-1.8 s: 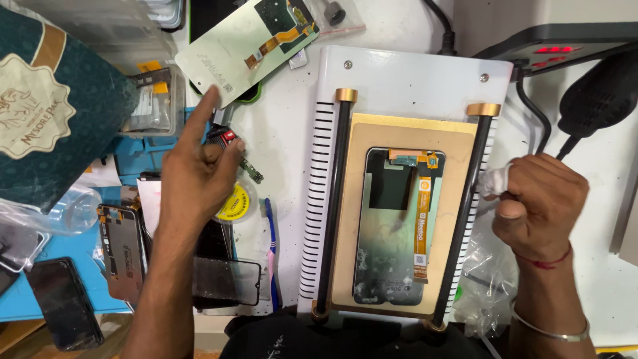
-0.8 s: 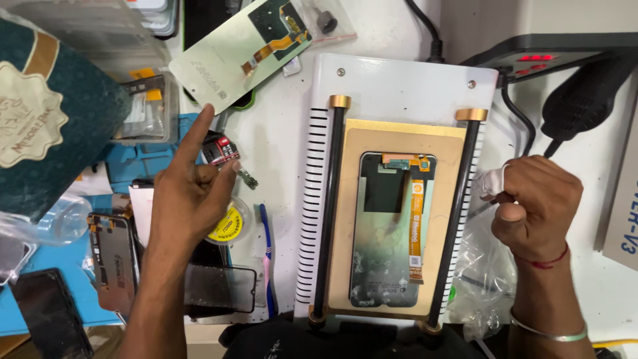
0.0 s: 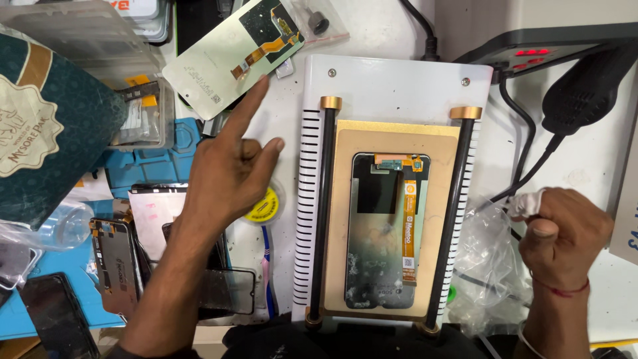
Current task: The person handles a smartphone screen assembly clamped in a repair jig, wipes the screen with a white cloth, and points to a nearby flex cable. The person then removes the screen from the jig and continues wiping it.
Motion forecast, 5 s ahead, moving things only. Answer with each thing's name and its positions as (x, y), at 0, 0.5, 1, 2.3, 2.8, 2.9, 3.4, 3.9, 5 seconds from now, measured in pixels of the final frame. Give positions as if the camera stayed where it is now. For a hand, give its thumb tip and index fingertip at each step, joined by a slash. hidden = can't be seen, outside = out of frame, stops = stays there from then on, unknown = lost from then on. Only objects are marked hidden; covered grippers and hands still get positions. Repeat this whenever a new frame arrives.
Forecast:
wire spool with yellow label: (262, 203) (262, 201) (212, 219) (213, 209) (224, 204) (241, 201) (266, 191) (213, 217) (268, 206)
white cloth: (524, 204) (523, 204) (472, 188) (485, 180) (498, 189) (514, 198) (525, 212) (480, 188) (541, 204)
left hand: (278, 147)/(258, 80) (277, 145)/(264, 74) (220, 167)/(197, 119) (234, 145)/(213, 172) (242, 137)/(225, 172) (266, 135)/(238, 167) (302, 123)/(280, 156) (222, 151)/(212, 186) (305, 144)/(282, 171)
right hand: (538, 222)/(532, 226) (545, 220)/(520, 216) (483, 221)/(498, 212) (502, 206)/(495, 199) (507, 215)/(513, 209) (529, 221)/(515, 215) (550, 226)/(527, 229) (483, 214)/(500, 208) (559, 212)/(547, 226)

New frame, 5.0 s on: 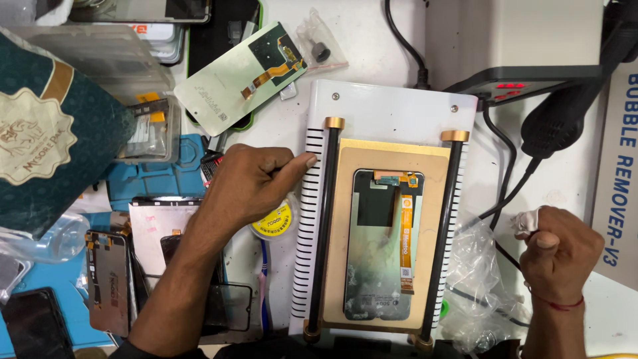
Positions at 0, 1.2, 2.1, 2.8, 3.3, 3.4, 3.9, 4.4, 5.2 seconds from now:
wire spool with yellow label: (273, 217) (267, 222) (237, 228) (250, 224) (240, 224) (251, 222) (278, 212) (233, 210) (237, 230)
white cloth: (525, 221) (512, 241) (482, 217) (488, 224) (477, 212) (491, 216) (502, 237) (474, 212) (482, 227)
left hand: (310, 160)/(287, 185) (296, 163)/(272, 198) (252, 169)/(247, 192) (273, 165)/(253, 196) (256, 167)/(233, 195) (269, 163)/(247, 190) (308, 154)/(282, 179) (253, 155)/(235, 172) (259, 173)/(237, 196)
right hand: (541, 228)/(532, 243) (531, 255)/(515, 260) (495, 243)/(478, 226) (504, 245)/(481, 229) (484, 230)/(489, 228) (500, 235)/(489, 228) (511, 243)/(507, 256) (477, 240)/(499, 236) (491, 248)/(506, 249)

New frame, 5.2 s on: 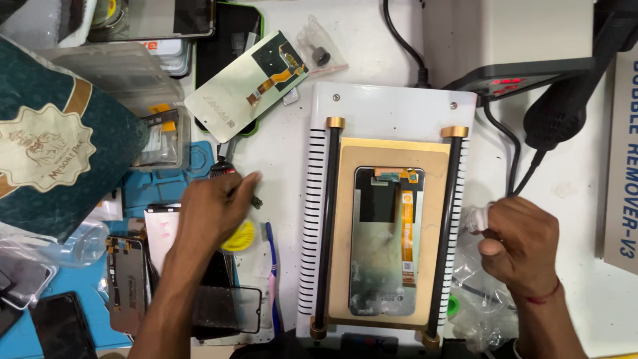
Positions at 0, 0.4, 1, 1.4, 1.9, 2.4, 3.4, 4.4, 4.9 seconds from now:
wire spool with yellow label: (238, 234) (217, 250) (251, 298) (248, 333) outside outside outside outside outside
white cloth: (477, 219) (479, 203) (492, 254) (560, 332) outside outside (382, 278) (383, 267) outside
left hand: (257, 178)/(238, 202) (232, 187)/(221, 211) (277, 237)/(266, 250) (272, 274)/(264, 278) (311, 349)/(304, 341) (299, 335)/(295, 329) (313, 350)/(322, 310) (316, 337)/(323, 296) (295, 346)/(299, 322)
right hand: (485, 239)/(504, 241) (485, 221)/(473, 208) (489, 267)/(492, 262) (578, 333)/(563, 329) outside (410, 349)/(449, 357) (354, 356)/(374, 238) (353, 349)/(374, 228) outside

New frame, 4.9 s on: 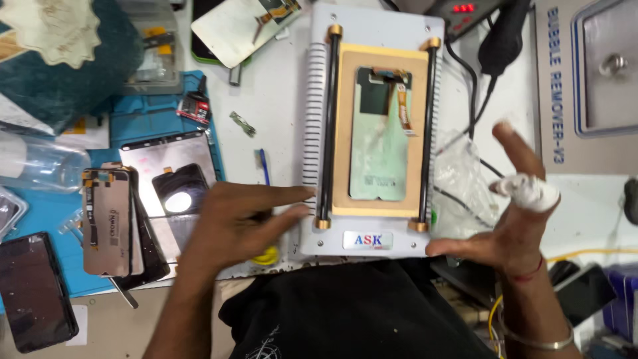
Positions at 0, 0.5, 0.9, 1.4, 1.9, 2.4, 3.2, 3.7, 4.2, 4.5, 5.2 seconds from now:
wire spool with yellow label: (264, 256) (283, 267) (305, 263) (304, 265) (302, 267) (295, 271) (293, 267) (298, 264) (310, 264) (307, 269) (308, 273)
white cloth: (526, 190) (462, 229) (462, 225) (461, 227) (494, 236) (400, 112) (396, 104) (400, 102) (448, 156) (428, 156) (481, 168)
left hand: (303, 214)/(306, 192) (327, 224)/(332, 191) (362, 233)/(365, 199) (356, 227)/(363, 202) (353, 230)/(364, 201) (349, 229)/(357, 207) (345, 224)/(353, 204) (346, 223)/(354, 201) (353, 223)/(360, 193) (351, 223)/(359, 196) (350, 231)/(361, 203)
right hand: (431, 249)/(490, 173) (406, 245)/(444, 213) (407, 244)/(444, 206) (407, 246)/(448, 211) (423, 263)/(467, 218) (369, 191)/(386, 95) (364, 189)/(381, 106) (369, 190)/(374, 82) (392, 219)/(418, 140) (388, 212)/(400, 142) (414, 234)/(454, 161)

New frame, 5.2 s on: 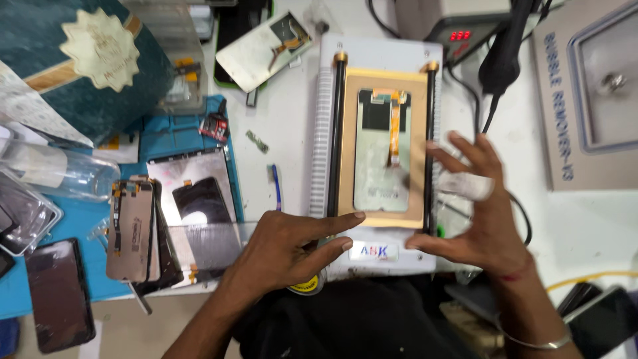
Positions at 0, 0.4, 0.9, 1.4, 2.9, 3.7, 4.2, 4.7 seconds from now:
wire spool with yellow label: (304, 284) (281, 291) (262, 294) (303, 324) (118, 272) outside outside outside
white cloth: (466, 185) (461, 245) (463, 248) (450, 246) (372, 223) (440, 196) (465, 231) (521, 170)
left hand: (345, 245)/(355, 218) (325, 259)/(328, 251) (306, 261)/(310, 256) (355, 282)/(361, 199) (67, 173)/(116, 182) outside unknown
right hand: (407, 249)/(439, 179) (409, 258)/(446, 229) (409, 272)/(445, 231) (374, 322)/(415, 227) (413, 246)/(366, 206) (463, 205)/(412, 208) (489, 232)/(443, 247) (558, 172)/(507, 186)

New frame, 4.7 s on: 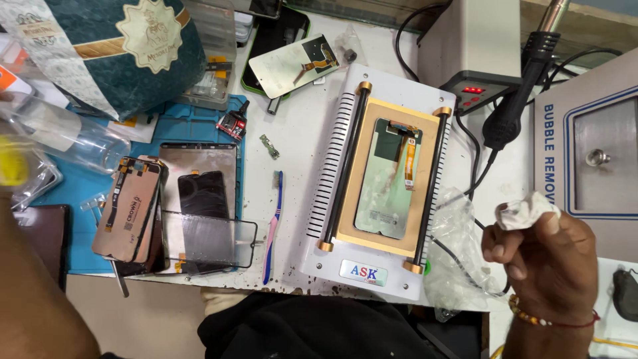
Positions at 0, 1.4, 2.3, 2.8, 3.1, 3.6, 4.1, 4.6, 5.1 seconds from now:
wire spool with yellow label: (8, 162) outside (343, 193) (349, 142) (306, 156) (307, 157) (307, 167) (302, 223) (279, 213)
white cloth: (525, 211) hidden (444, 140) (428, 177) (478, 223) (436, 136) (448, 203) (607, 171) (416, 259)
left hand: (82, 125)/(65, 115) outside (537, 84)/(476, 84) outside/(457, 8) outside outside outside/(465, 35) (427, 189)/(419, 171) (401, 181)/(389, 167)
right hand: (557, 217)/(511, 224) (391, 178)/(372, 193) (499, 174)/(421, 128) (415, 194)/(388, 195) (502, 246)/(446, 255) (448, 254)/(402, 126) (483, 214)/(405, 210) outside/(543, 155) (434, 271)/(415, 275)

